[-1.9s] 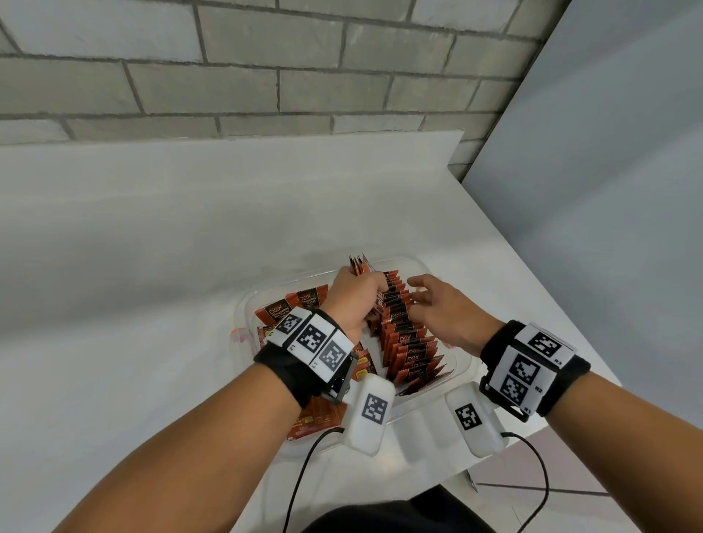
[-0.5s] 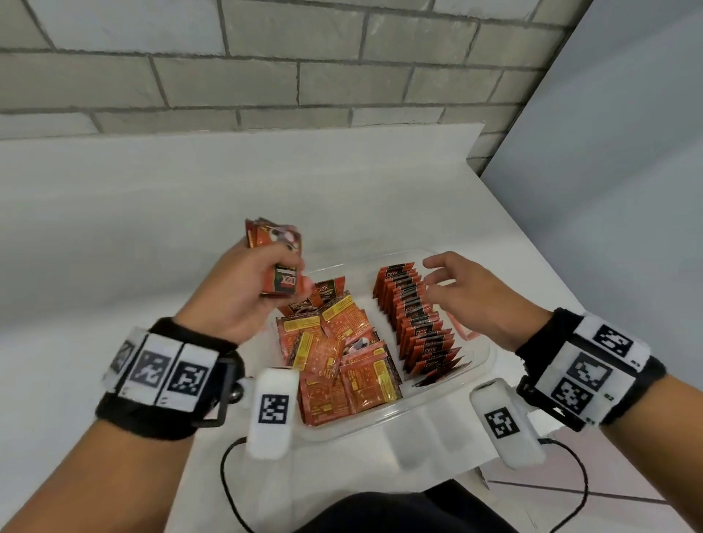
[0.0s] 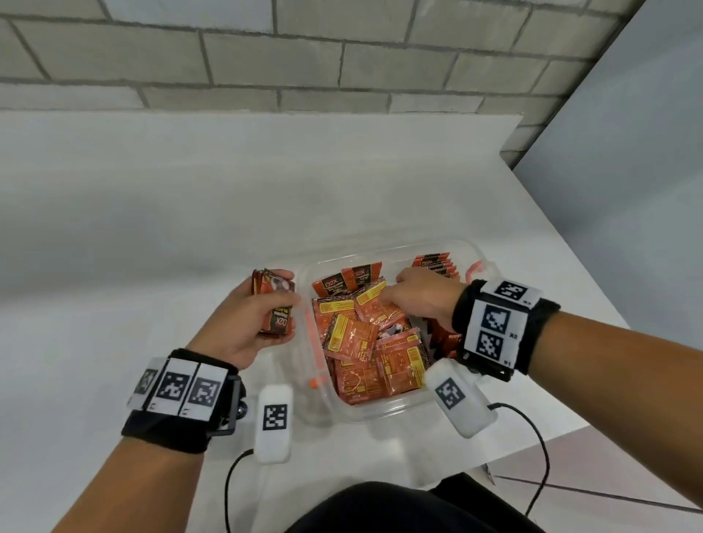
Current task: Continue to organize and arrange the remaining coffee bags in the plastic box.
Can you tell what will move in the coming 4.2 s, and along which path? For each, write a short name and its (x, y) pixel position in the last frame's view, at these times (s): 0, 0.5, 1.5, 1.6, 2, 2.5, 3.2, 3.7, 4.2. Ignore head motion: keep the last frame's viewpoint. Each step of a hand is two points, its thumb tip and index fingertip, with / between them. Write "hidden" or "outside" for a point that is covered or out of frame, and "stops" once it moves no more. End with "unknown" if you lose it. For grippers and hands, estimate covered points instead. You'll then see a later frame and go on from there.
stack of orange coffee bags: (274, 301) (276, 305) (277, 312) stops
right hand: (380, 296)/(390, 303) (369, 315)/(373, 304) (369, 324)/(381, 300) (375, 326)/(383, 317) (370, 317)/(369, 323) (362, 311)/(375, 339) (397, 347)/(405, 348) (382, 357)/(377, 367) (397, 350)/(400, 353)

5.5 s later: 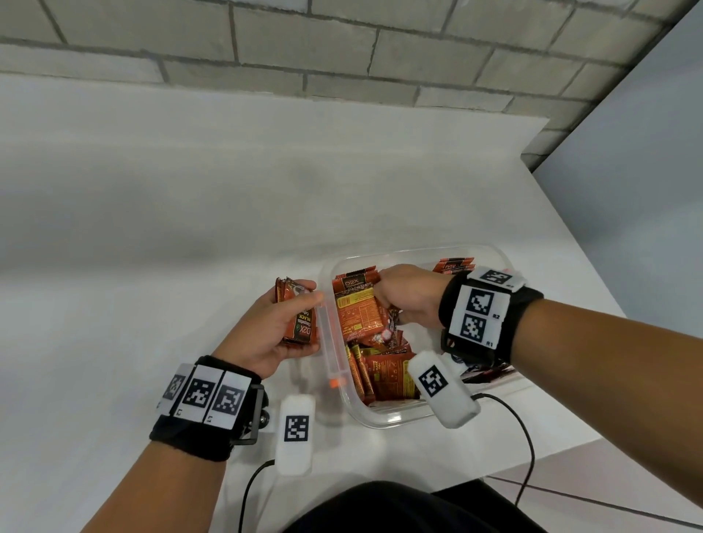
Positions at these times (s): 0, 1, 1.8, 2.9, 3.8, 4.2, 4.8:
stack of orange coffee bags: (297, 311) (297, 314) (377, 261) (382, 277) (332, 278) stops
pile of loose orange coffee bags: (370, 335) (371, 337) (382, 352) stops
orange and black coffee sachet: hidden hidden (410, 274) (461, 248) (411, 280) stops
left hand: (324, 291)/(320, 282) (323, 290)/(321, 285) (426, 266)/(422, 227) (406, 243)/(399, 229) (345, 245)/(346, 235) stops
right hand: (374, 295)/(362, 294) (353, 284)/(372, 307) (439, 283)/(438, 266) (492, 245)/(491, 243) (425, 266)/(418, 268) (423, 264)/(415, 266) (429, 259)/(427, 260)

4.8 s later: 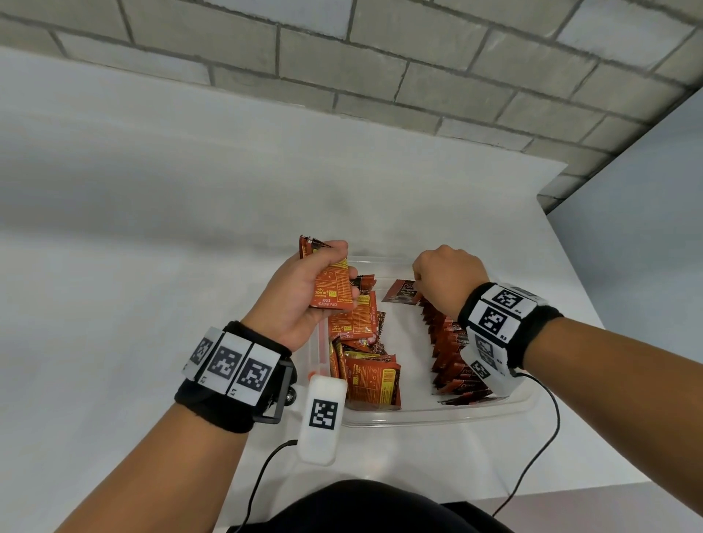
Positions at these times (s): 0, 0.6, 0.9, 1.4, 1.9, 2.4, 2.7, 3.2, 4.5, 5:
stack of orange coffee bags: (328, 278) (349, 281) (364, 268) (379, 269) (384, 269) (330, 261) (331, 265) (330, 265) (353, 268) (390, 275)
orange and black coffee sachet: hidden hidden (400, 292) (422, 282) (420, 300) (406, 290) (401, 291) (402, 291) (411, 292) (411, 292)
orange and black coffee sachet: hidden hidden hidden hidden hidden hidden hidden hidden (363, 272) (440, 249)
left hand: (345, 248)/(350, 243) (356, 263)/(367, 249) (410, 272)/(411, 253) (422, 290)/(424, 250) (414, 293)/(421, 251) (354, 243)/(356, 226) (354, 247)/(355, 232) (351, 247)/(355, 232) (364, 253)/(377, 241) (423, 239)/(422, 251)
right hand: (426, 276)/(424, 277) (406, 257)/(411, 262) (408, 283)/(405, 259) (435, 313)/(439, 294) (430, 278)/(425, 265) (426, 291)/(422, 290) (419, 290)/(412, 291) (422, 287)/(413, 289) (420, 253)/(419, 247) (454, 264)/(470, 262)

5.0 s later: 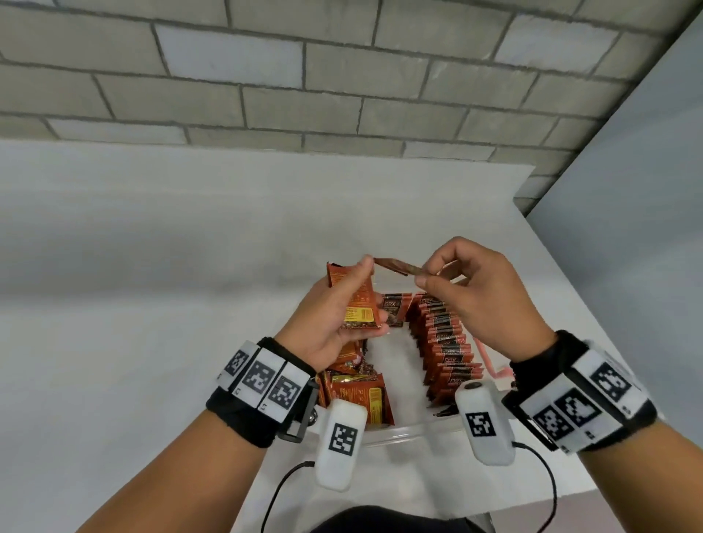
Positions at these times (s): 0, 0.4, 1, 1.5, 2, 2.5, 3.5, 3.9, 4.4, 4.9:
stack of orange coffee bags: (355, 298) (353, 292) (318, 286) (318, 294) (318, 294) (319, 295) (333, 289) (343, 299) (337, 289) (334, 287)
orange and black coffee sachet: (399, 267) (394, 305) (390, 310) (386, 312) (386, 311) (385, 311) hidden hidden hidden hidden
orange and black coffee sachet: hidden hidden hidden hidden hidden hidden (363, 308) (383, 300) (381, 296) (377, 285)
left hand: (376, 261)/(385, 270) (391, 302)/(391, 268) (342, 269)/(342, 258) (337, 272)/(339, 263) (337, 272)/(341, 264) (337, 273)/(341, 265) (368, 295)/(370, 278) (361, 272)/(368, 267) (375, 295)/(378, 272) (370, 302)/(369, 266)
right hand: (414, 279)/(427, 276) (411, 283)/(405, 260) (416, 302)/(409, 301) (405, 310)/(398, 309) (404, 305)/(397, 304) (410, 294)/(402, 298) (373, 287)/(368, 268) (389, 305)/(396, 298) (385, 286)/(395, 261) (397, 287)/(390, 270)

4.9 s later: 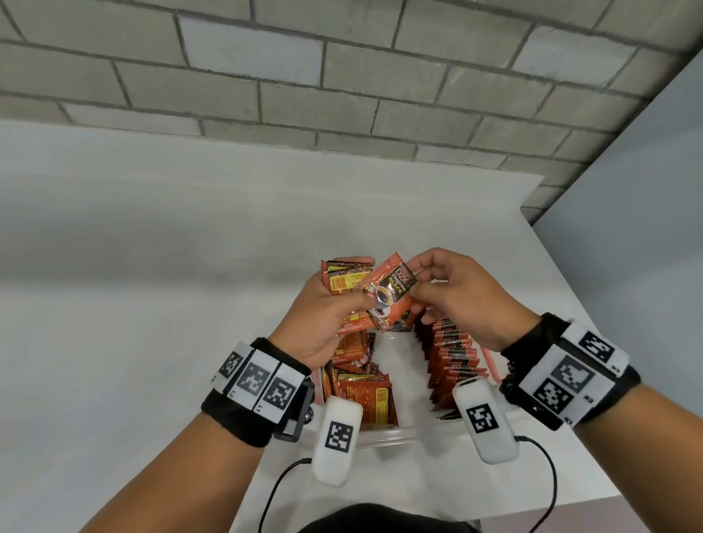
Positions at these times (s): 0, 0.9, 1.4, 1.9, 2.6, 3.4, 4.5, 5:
stack of orange coffee bags: (346, 286) (323, 291) (324, 292) (324, 292) (369, 283) (364, 289) (312, 290) (313, 290)
orange and black coffee sachet: (389, 286) (393, 314) (394, 314) (394, 315) hidden hidden hidden hidden
left hand: (381, 303)/(382, 266) (343, 268)/(343, 265) (342, 269)/(344, 264) (341, 269)/(344, 264) (403, 275)/(407, 288) (402, 297)/(406, 285) (322, 260)/(341, 270) (328, 263)/(342, 271)
right hand: (408, 289)/(402, 271) (410, 316)/(408, 313) (412, 310)/(412, 309) (410, 301)/(421, 300) (408, 293)/(416, 284) (411, 293)/(398, 262) (413, 318)/(414, 316) (409, 314)/(414, 307)

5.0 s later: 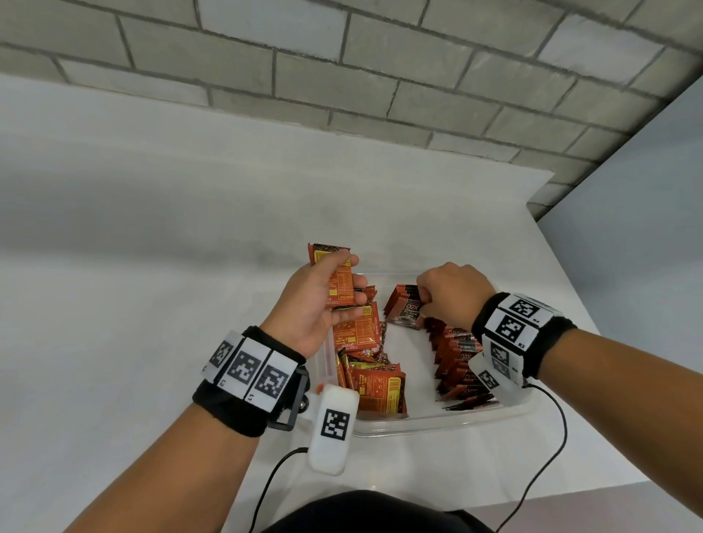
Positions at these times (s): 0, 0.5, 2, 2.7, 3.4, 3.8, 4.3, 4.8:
stack of orange coffee bags: (334, 276) (401, 283) (420, 312) (417, 313) (416, 315) hidden hidden hidden
orange and black coffee sachet: (406, 307) (425, 310) hidden hidden hidden hidden hidden hidden
left hand: (348, 249)/(362, 258) (402, 275)/(409, 266) (420, 264)/(429, 287) (417, 269)/(427, 289) (405, 246)/(414, 268) (325, 285)/(325, 280) (329, 303)/(326, 288) (329, 301)/(328, 287)
right hand: (421, 304)/(426, 297) (427, 267)/(425, 262) (432, 310)/(435, 306) (427, 309)/(433, 297) (438, 280)/(445, 283) (389, 329)/(395, 321) (357, 328)/(366, 327) (349, 328)/(348, 321)

